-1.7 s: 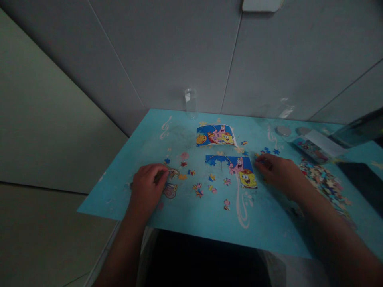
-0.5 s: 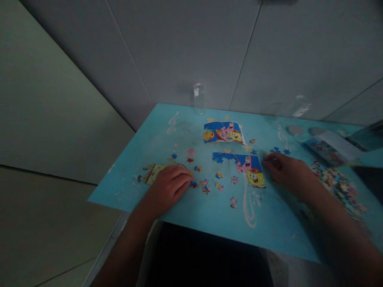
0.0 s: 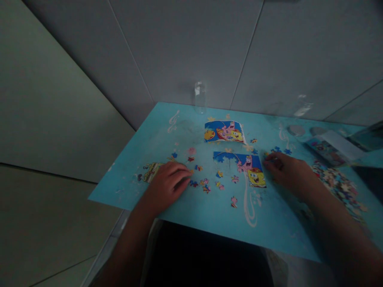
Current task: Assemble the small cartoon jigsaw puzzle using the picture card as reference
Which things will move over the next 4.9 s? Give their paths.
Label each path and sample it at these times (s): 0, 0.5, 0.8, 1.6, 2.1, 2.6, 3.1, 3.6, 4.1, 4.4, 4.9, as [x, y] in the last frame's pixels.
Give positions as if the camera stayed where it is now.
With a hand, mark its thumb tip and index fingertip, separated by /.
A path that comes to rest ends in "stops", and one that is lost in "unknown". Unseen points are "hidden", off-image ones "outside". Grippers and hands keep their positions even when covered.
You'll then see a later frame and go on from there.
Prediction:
pink puzzle piece: [235, 202] [235, 202] [235, 202] [235, 202] [233, 204] [234, 202] [245, 177] [242, 181] [243, 180] [244, 183] [245, 182]
left hand: [188, 180]/[192, 176] [189, 180]/[192, 177] [188, 181]/[192, 177] [186, 181]/[190, 175] [187, 180]/[191, 175] [188, 177]/[192, 172] [235, 175]/[236, 174] [235, 190]/[245, 186] [235, 188]/[244, 184] [235, 191]/[246, 188] [235, 191]/[245, 189]
right hand: [265, 165]/[267, 163] [265, 165]/[266, 162] [270, 158]/[270, 159] [292, 147]/[287, 150] [240, 206]/[232, 201] [239, 204]/[237, 203] [253, 179]/[248, 179] [257, 168]/[251, 168] [256, 170]/[250, 170] stops

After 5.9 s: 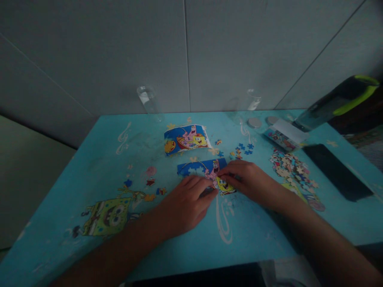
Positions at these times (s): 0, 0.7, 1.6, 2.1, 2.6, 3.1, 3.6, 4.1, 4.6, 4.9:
pink puzzle piece: [215, 187] [216, 186] [215, 190] [215, 188] [218, 183] [251, 166] stops
left hand: [208, 203]/[219, 192] [209, 203]/[220, 192] [211, 192]/[217, 188] [212, 189]/[214, 187] [209, 196]/[213, 196] [195, 191]/[203, 188] [195, 192]/[204, 188] stops
right hand: [223, 178]/[216, 178] [219, 183]/[212, 182] [219, 193]/[216, 197] [220, 192]/[216, 195] [225, 182]/[223, 186] [253, 162]/[252, 166] [252, 162]/[250, 165] [242, 158]/[238, 158] [250, 154]/[246, 154] [250, 167]/[248, 167]

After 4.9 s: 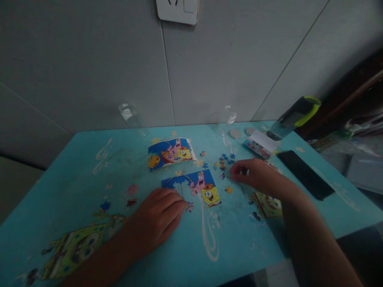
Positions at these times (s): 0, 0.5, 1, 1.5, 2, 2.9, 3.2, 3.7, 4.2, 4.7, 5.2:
blue multicolored puzzle piece: [223, 175] [223, 175] [223, 175] [221, 178] [204, 193] [208, 187] [225, 174] [225, 177] hidden hidden hidden
left hand: [182, 210]/[189, 206] [183, 212]/[190, 209] [184, 212]/[190, 208] [185, 212]/[190, 209] [185, 212]/[194, 207] [177, 205]/[185, 197] [154, 182]/[161, 172] [145, 176]/[153, 166] [122, 172]/[128, 164] [82, 181]/[90, 175] [105, 207]/[108, 193]
right hand: [233, 177]/[231, 177] [231, 179]/[228, 176] [227, 179]/[223, 174] [224, 179]/[225, 180] [210, 199]/[210, 201] [214, 186]/[213, 186] [227, 174]/[229, 174] [228, 176]/[229, 176] [223, 163]/[225, 162] [222, 164]/[222, 161] [221, 168]/[222, 163]

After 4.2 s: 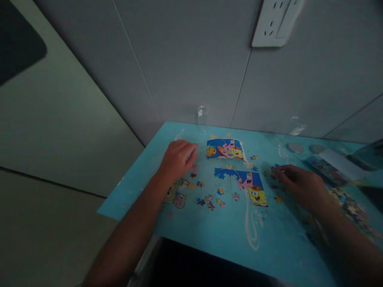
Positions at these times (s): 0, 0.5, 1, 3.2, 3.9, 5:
pink and blue puzzle piece: [209, 199] [209, 199] [209, 199] [209, 199] [210, 200] [243, 186]
left hand: [195, 152]/[198, 148] [170, 151]/[173, 149] [178, 172]/[181, 164] [216, 176]/[212, 177] [216, 173]/[218, 172] [219, 184]/[222, 183]
right hand: [275, 172]/[276, 173] [273, 173]/[273, 171] [272, 176]/[273, 173] [213, 263]/[206, 256] [217, 205]/[211, 196] [250, 189]/[244, 187]

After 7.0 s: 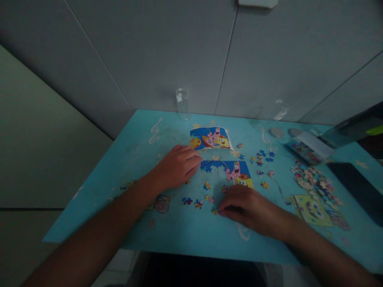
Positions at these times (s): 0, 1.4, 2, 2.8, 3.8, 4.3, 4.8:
pink and blue puzzle piece: hidden [238, 174] [236, 179] [233, 181] [234, 181] stops
right hand: [223, 215]/[219, 215] [244, 176]/[237, 174] [237, 185]/[235, 181] [238, 185]/[230, 181] [236, 187]/[232, 179] [236, 188]/[231, 180] [240, 185]/[235, 181]

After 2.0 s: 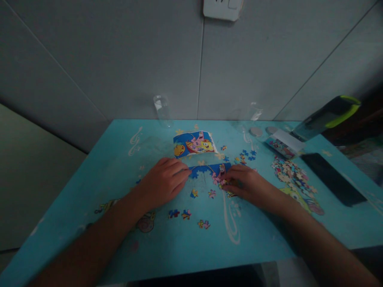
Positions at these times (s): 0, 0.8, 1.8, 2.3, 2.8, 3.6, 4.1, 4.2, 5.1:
right hand: [224, 188]/[222, 184] [225, 188]/[217, 184] [223, 190]/[219, 182] [223, 191]/[218, 184] [227, 188]/[222, 184] [227, 187]/[222, 185] [225, 188]/[219, 188] [226, 188]/[219, 187] [236, 181]/[222, 183]

